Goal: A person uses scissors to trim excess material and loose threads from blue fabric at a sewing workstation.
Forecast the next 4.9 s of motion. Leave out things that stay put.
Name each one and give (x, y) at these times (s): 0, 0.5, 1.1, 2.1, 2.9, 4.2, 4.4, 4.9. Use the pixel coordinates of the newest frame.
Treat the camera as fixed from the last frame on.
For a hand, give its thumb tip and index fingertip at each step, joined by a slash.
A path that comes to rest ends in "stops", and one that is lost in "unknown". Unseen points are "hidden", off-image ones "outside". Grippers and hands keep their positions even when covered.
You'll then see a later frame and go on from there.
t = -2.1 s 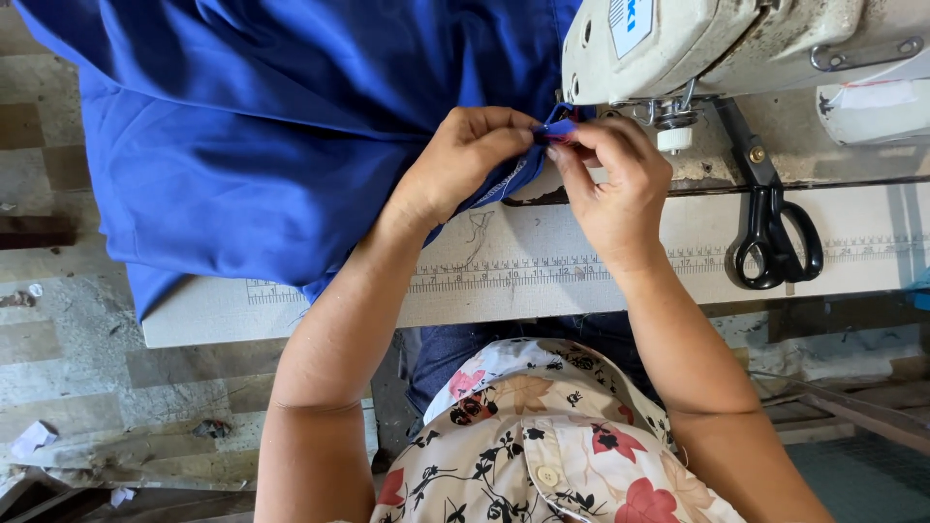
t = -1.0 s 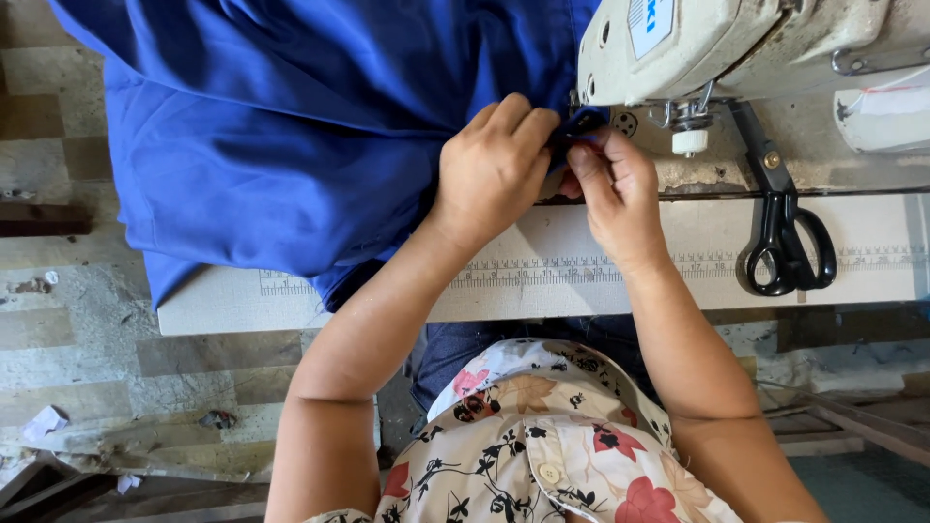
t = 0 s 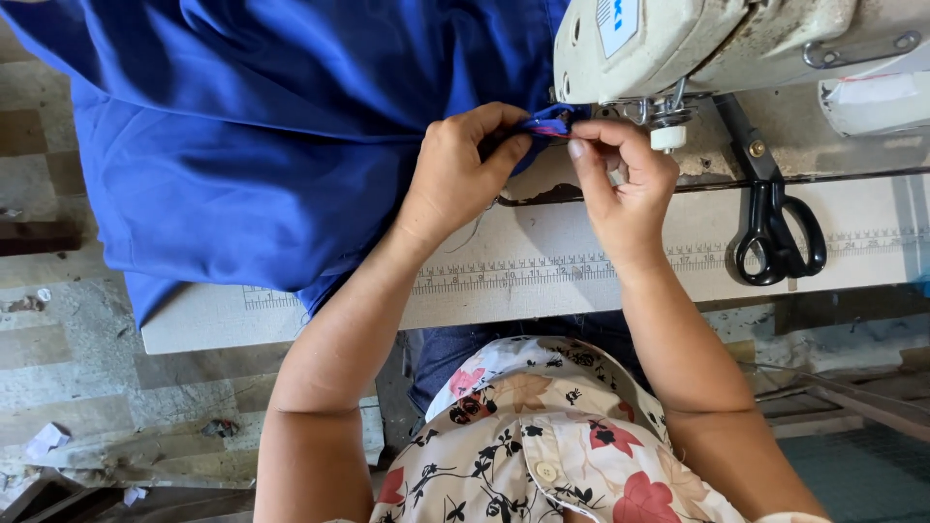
left hand: (525, 138)/(531, 119) (532, 152)/(546, 144) (539, 161)/(546, 158) (539, 163)/(540, 170) (524, 147)/(541, 132) (527, 163)/(528, 140) (526, 151)/(528, 151) (543, 148)/(548, 157)
right hand: (581, 140)/(576, 130) (573, 138)/(561, 138) (539, 242)/(573, 206) (517, 364)/(507, 334) (542, 212)/(558, 198) (546, 178)/(553, 188) (540, 185)/(553, 195) (609, 163)/(622, 134)

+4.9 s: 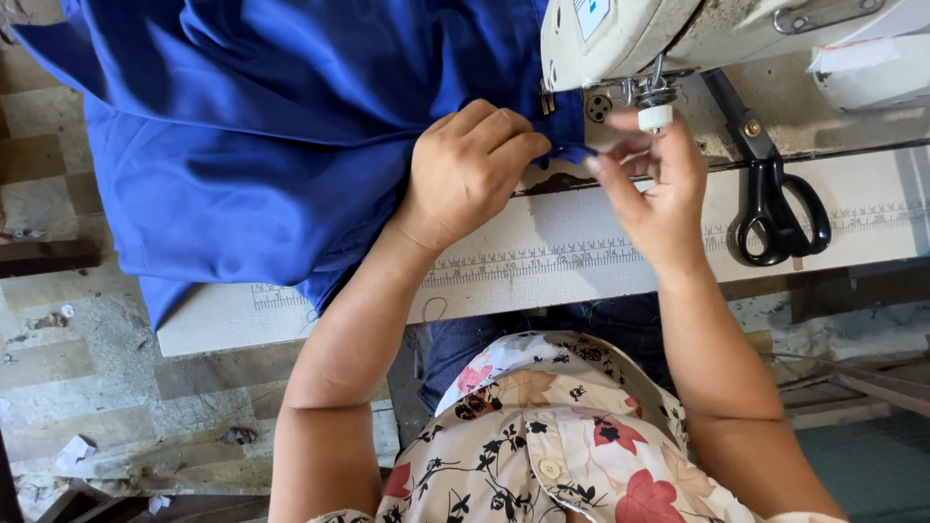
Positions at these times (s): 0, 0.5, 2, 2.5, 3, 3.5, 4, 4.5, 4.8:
blue fabric garment: (308, 131) (309, 128) (331, 121) (323, 127) (324, 134) (320, 126) (317, 118) (318, 119) (318, 132)
left hand: (534, 138)/(540, 146) (553, 158)/(543, 137) (552, 157)/(556, 166) (563, 164)/(550, 188) (558, 181)/(557, 188) (550, 146)/(551, 139) (562, 152)/(563, 149) (573, 201)/(565, 189) (546, 172)/(558, 165)
right hand: (600, 150)/(611, 121) (569, 145)/(577, 143) (571, 163)/(567, 168) (587, 157)/(570, 180) (610, 187)/(602, 181) (567, 152)/(574, 143) (580, 141)/(578, 137) (599, 166)/(593, 161) (597, 182)/(594, 174)

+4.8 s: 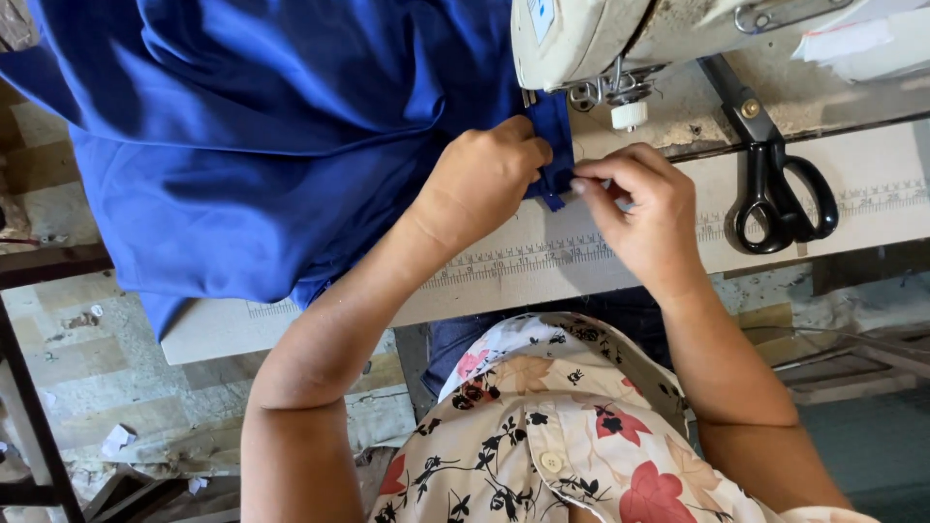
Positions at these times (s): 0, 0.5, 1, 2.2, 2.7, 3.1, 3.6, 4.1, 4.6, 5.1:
blue fabric garment: (291, 142) (292, 158) (290, 168) (337, 172) (337, 172) (315, 189) (301, 177) (284, 229) (278, 205) (581, 343)
eyeglasses: hidden hidden hidden (713, 458) (732, 341) (787, 179) (808, 138) (821, 160) (821, 160) (805, 148)
left hand: (529, 167)/(540, 161) (520, 186)/(525, 195) (532, 164)/(528, 176) outside/(547, 517) (640, 396)/(648, 325) (542, 210)/(532, 197) (520, 167)/(501, 62) (466, 252)/(479, 248) (497, 227)/(491, 239) (474, 460)/(415, 451)
right hand: (579, 178)/(574, 171) (547, 181)/(561, 176) (565, 162)/(563, 174) (776, 429)/(781, 412) (794, 285)/(801, 257) (889, 146)/(885, 118) (851, 130)/(870, 101) (695, 147)/(710, 116) (430, 418)/(389, 363) (701, 503)/(607, 455)

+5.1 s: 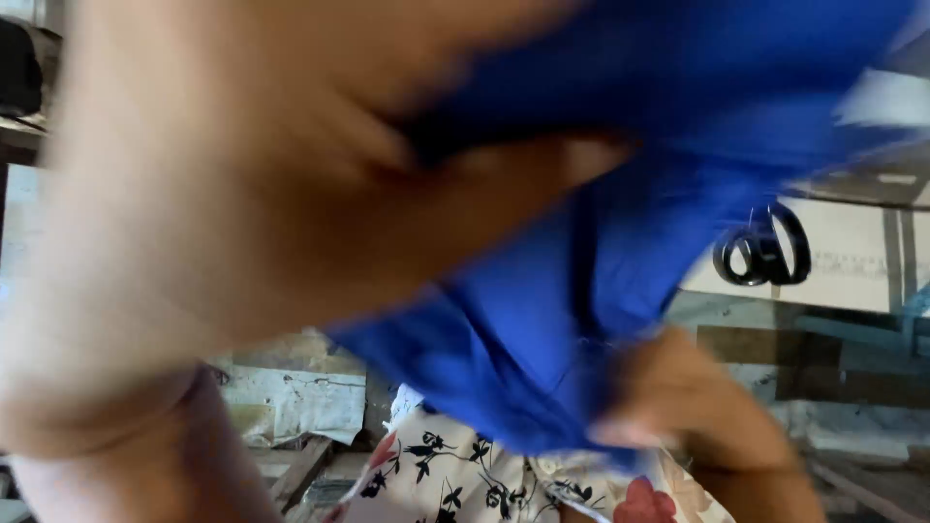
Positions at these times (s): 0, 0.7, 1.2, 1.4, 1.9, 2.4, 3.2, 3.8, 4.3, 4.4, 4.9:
blue fabric garment: (596, 218) (558, 285) (559, 282) (555, 273) (531, 262) (542, 267) (546, 262) (543, 271) (542, 277) stops
black tailor's scissors: (761, 225) (761, 225) (761, 225) (761, 225) (761, 225) (761, 225) (761, 225) (757, 164) (771, 321) stops
eyeglasses: (799, 155) (788, 177) (781, 77) (776, 69) (776, 69) (776, 69) (776, 69) hidden hidden hidden hidden
left hand: (505, 231)/(468, 195) (609, 262)/(615, 259) (604, 255)/(613, 248) (606, 250)/(617, 241) (611, 242)/(618, 229) (618, 251)/(619, 245) (629, 255)/(629, 240) (599, 237)/(577, 251) (605, 258)/(598, 271) (606, 264)/(603, 272) (608, 266)/(604, 272)
right hand: (671, 325)/(607, 266) (781, 192)/(802, 163) (775, 93)/(803, 83) (635, 261)/(668, 222) (618, 256)/(625, 257) (630, 251)/(644, 244) (628, 242)/(646, 233) (724, 144)/(709, 104) (687, 311)/(675, 268) (688, 306)/(670, 264) (687, 305)/(669, 263)

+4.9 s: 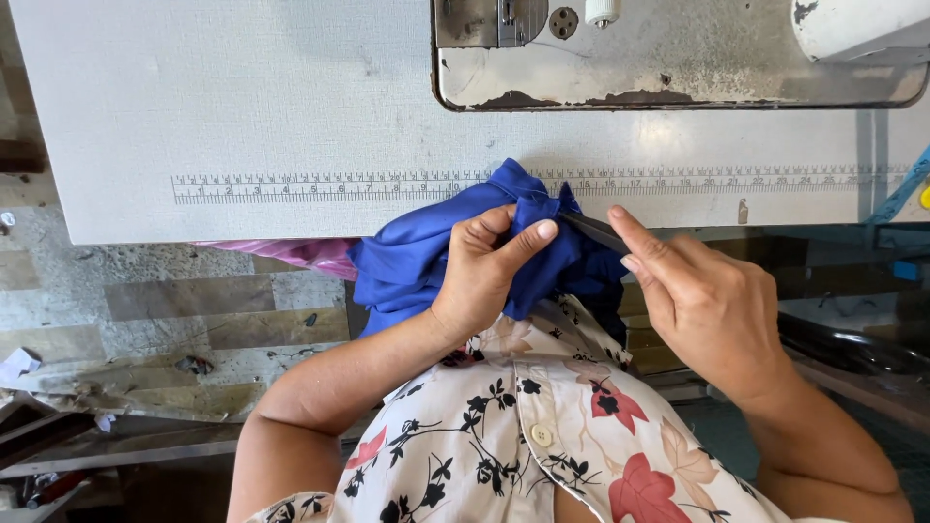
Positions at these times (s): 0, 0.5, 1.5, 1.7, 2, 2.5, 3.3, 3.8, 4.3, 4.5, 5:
blue fabric garment: (482, 253) (487, 248) (501, 246) (501, 246) (501, 249) (508, 249) (510, 250) (510, 250) (520, 259) stops
black tailor's scissors: (727, 293) (737, 282) (766, 254) (771, 256) (773, 243) (778, 249) (788, 256) (777, 284) (774, 279) (780, 278) (803, 172)
left hand: (553, 226)/(549, 233) (560, 235)/(559, 220) (565, 240)/(558, 252) (569, 243)/(572, 231) (576, 272)/(578, 244) (567, 254)/(563, 237) (569, 254)/(565, 239) (577, 256)/(574, 232) (572, 245)/(587, 206) (585, 249)/(599, 217) (567, 220)/(545, 238)
right hand: (643, 255)/(618, 214) (636, 255)/(601, 215) (642, 264)/(616, 217) (637, 262)/(613, 215) (654, 269)/(615, 232) (655, 264)/(634, 213) (661, 270)/(629, 220) (640, 254)/(616, 224) (664, 266)/(656, 217) (647, 271)/(635, 224) (684, 117)/(653, 78)

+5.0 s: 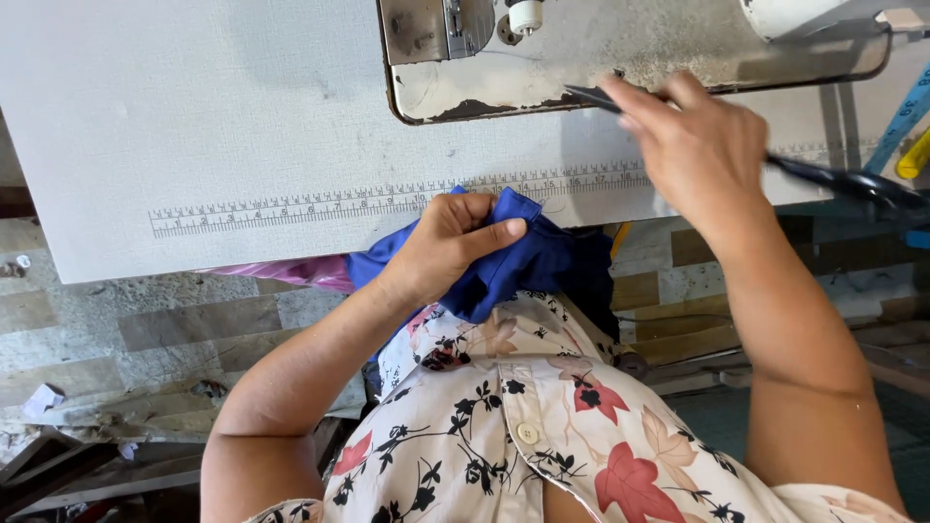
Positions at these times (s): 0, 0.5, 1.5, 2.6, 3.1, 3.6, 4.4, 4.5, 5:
blue fabric garment: (487, 264) (481, 255) (469, 261) (475, 273) (479, 273) (477, 271) (450, 277) (451, 278) (467, 271)
black tailor's scissors: (756, 157) (670, 97) (670, 97) (670, 97) (670, 97) (669, 97) (633, 299) (638, 296) (669, 228)
left hand: (523, 225)/(505, 244) (516, 215)/(512, 236) (536, 232)/(533, 214) (550, 267)/(552, 259) (551, 259)/(550, 252) (545, 240)/(530, 250) (540, 237)/(536, 223) (539, 240)/(539, 227) (555, 244)/(553, 230)
right hand: (638, 112)/(601, 77) (549, 228)/(550, 200) (544, 223)/(549, 220) (625, 143)/(615, 178) (556, 237)/(563, 241) (601, 97)/(611, 65) (603, 284)/(591, 289) (604, 278)/(590, 284) (639, 171)/(614, 202)

